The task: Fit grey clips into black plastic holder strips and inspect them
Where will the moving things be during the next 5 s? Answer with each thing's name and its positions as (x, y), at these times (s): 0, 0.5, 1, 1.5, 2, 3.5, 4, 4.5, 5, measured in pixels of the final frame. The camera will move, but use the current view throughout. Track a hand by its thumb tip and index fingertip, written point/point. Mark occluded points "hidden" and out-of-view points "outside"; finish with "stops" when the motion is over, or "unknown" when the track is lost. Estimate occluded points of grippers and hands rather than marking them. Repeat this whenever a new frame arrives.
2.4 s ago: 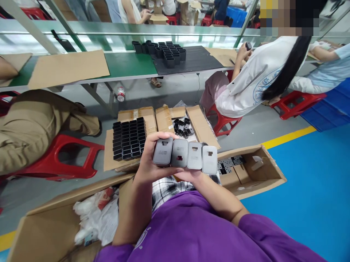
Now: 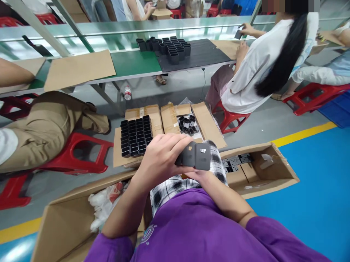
row of four black plastic shells: (189, 155) (190, 155) (192, 155) (179, 163) (160, 150) (118, 131) stops
left hand: (199, 171)/(194, 139) (198, 167)/(191, 143) (200, 175)/(194, 141) (175, 177)/(171, 155) (165, 171)/(162, 164) (154, 167)/(157, 164) (127, 118)/(128, 119) (133, 117)/(130, 123) (150, 118)/(148, 122)

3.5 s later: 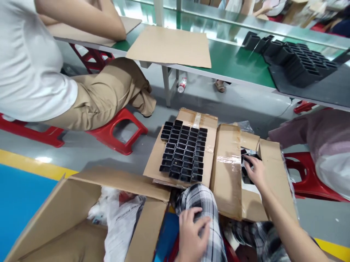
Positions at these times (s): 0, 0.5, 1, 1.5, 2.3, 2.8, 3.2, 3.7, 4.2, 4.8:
row of four black plastic shells: hidden hidden hidden hidden hidden hidden (249, 166) (247, 167) (244, 169) (270, 169)
left hand: (204, 219)/(207, 213) (186, 117)/(184, 117) (191, 117)/(182, 121) (208, 127)/(200, 129) (219, 131)/(214, 125) (226, 239)/(232, 218) (264, 199)/(261, 191) (247, 173)/(243, 163) (250, 183)/(245, 175) (262, 206)/(253, 188)

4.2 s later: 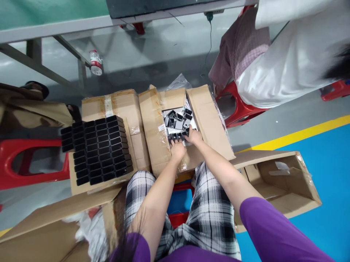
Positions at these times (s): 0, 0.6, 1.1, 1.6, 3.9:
row of four black plastic shells: (178, 136) (184, 130) hidden hidden hidden
left hand: (186, 145)/(182, 141) (173, 172)/(169, 158) unknown

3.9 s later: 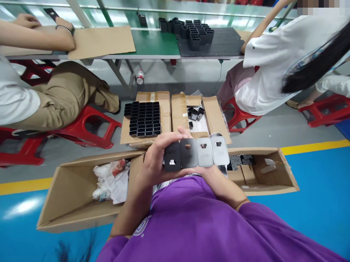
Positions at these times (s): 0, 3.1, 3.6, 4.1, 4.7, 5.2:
row of four black plastic shells: (196, 154) (203, 154) (208, 154) (202, 151) (210, 150) (229, 148)
left hand: (194, 175)/(182, 137) (209, 170)/(212, 135) (211, 172)/(224, 145) (209, 176)/(217, 148) (203, 165)/(196, 128) (215, 170)/(217, 128)
right hand: (188, 135)/(172, 129) (194, 159)/(189, 153) unknown

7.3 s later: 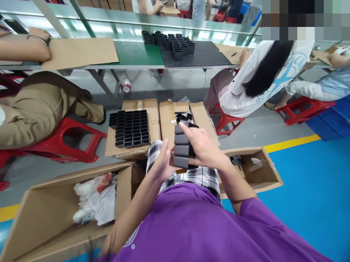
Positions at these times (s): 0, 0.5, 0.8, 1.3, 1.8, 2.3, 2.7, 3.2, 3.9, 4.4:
row of four black plastic shells: (182, 146) (173, 152) (174, 152) (176, 150) (178, 145) (177, 143) (176, 142) (175, 141) (172, 135) (170, 135)
left hand: (169, 136)/(187, 140) (164, 135)/(183, 136) (168, 138)/(185, 133) (155, 124)/(181, 131) (154, 119)/(182, 127) (156, 119)/(182, 125) (149, 122)/(178, 124) (147, 118)/(177, 125) (146, 120)/(173, 120) (147, 122)/(172, 124)
right hand: (180, 158)/(179, 123) (176, 160)/(159, 135) (175, 161)/(156, 140) (191, 157)/(187, 143) (196, 156)/(194, 141) (192, 165)/(193, 140) (191, 162)/(193, 139) (189, 162)/(190, 139) (198, 149)/(196, 140) (196, 150)/(194, 139)

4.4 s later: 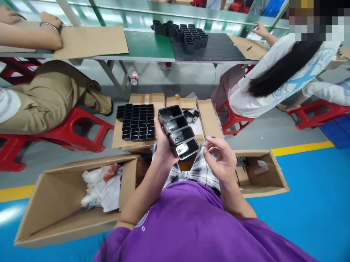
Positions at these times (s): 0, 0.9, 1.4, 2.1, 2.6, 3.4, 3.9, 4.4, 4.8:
row of four black plastic shells: (178, 132) (139, 160) (126, 142) (120, 132) (117, 126) stops
left hand: (156, 118)/(182, 122) (130, 153)/(146, 150) (133, 168)/(128, 168) (137, 185)/(138, 175) (137, 174)/(134, 171) (158, 155)/(154, 150) (157, 156)/(153, 151) (157, 155)/(153, 151) (163, 145)/(161, 144)
right hand: (206, 151)/(205, 140) (144, 166)/(128, 151) (126, 148)/(120, 137) (120, 136)/(118, 127) (183, 126)/(183, 124) (194, 122)/(195, 123) (193, 120)/(195, 118) (194, 120)/(195, 117) (189, 120)/(188, 113)

